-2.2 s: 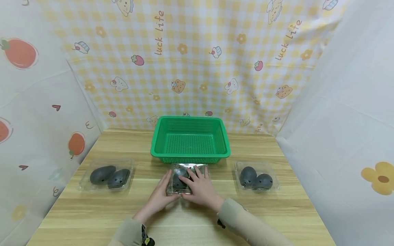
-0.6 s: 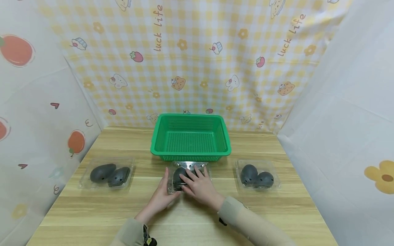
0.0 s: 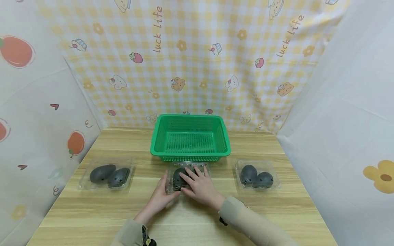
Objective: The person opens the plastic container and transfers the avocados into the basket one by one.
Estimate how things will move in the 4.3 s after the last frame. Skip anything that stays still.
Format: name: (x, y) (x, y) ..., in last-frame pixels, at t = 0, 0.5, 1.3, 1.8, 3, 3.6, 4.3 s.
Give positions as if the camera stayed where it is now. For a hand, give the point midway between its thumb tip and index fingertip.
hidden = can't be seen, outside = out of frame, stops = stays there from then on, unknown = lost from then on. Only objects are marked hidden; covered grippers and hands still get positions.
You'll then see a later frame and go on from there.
right hand: (178, 183) (180, 182) (191, 185) (192, 185) (190, 183) (191, 180) (192, 180)

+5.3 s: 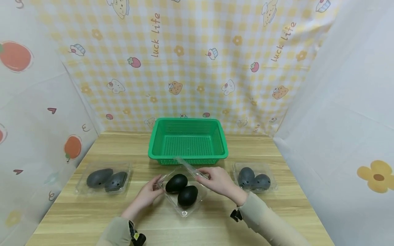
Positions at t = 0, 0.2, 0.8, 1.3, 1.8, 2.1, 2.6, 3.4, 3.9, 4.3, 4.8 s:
clear plastic clamshell container: (185, 187) (186, 187) (189, 187) (192, 187) (194, 188) (194, 188) (192, 188) stops
left hand: (160, 183) (159, 183) (160, 184) (161, 183) (161, 178) (160, 176) (159, 174) (159, 174) (157, 179) stops
right hand: (193, 175) (195, 176) (204, 173) (214, 175) (223, 181) (224, 187) (223, 192) (222, 197) stops

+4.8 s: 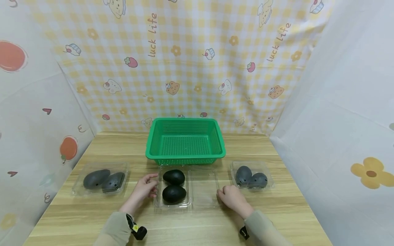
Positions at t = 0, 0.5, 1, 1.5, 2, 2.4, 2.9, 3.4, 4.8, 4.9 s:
right hand: (219, 195) (206, 187) (183, 175) (171, 174) (168, 176) stops

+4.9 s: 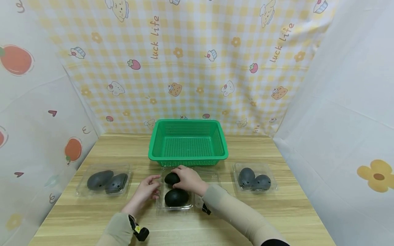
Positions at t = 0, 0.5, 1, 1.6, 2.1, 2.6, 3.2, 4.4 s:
dark avocado: (175, 179) (175, 178) (175, 177) (176, 175) (177, 173) (177, 171) (179, 168) (187, 155)
right hand: (169, 180) (169, 178) (170, 176) (171, 175) (172, 174) (173, 172) (175, 168) (183, 156)

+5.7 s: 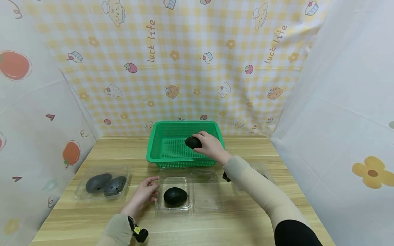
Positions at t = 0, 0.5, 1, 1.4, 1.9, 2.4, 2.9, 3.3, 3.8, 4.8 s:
dark avocado: (194, 143) (196, 139) (198, 139) (198, 140) (197, 143) (199, 144) (200, 146) (201, 148) (202, 149) (202, 151)
right hand: (190, 143) (193, 140) (195, 139) (194, 140) (194, 143) (195, 145) (196, 146) (198, 148) stops

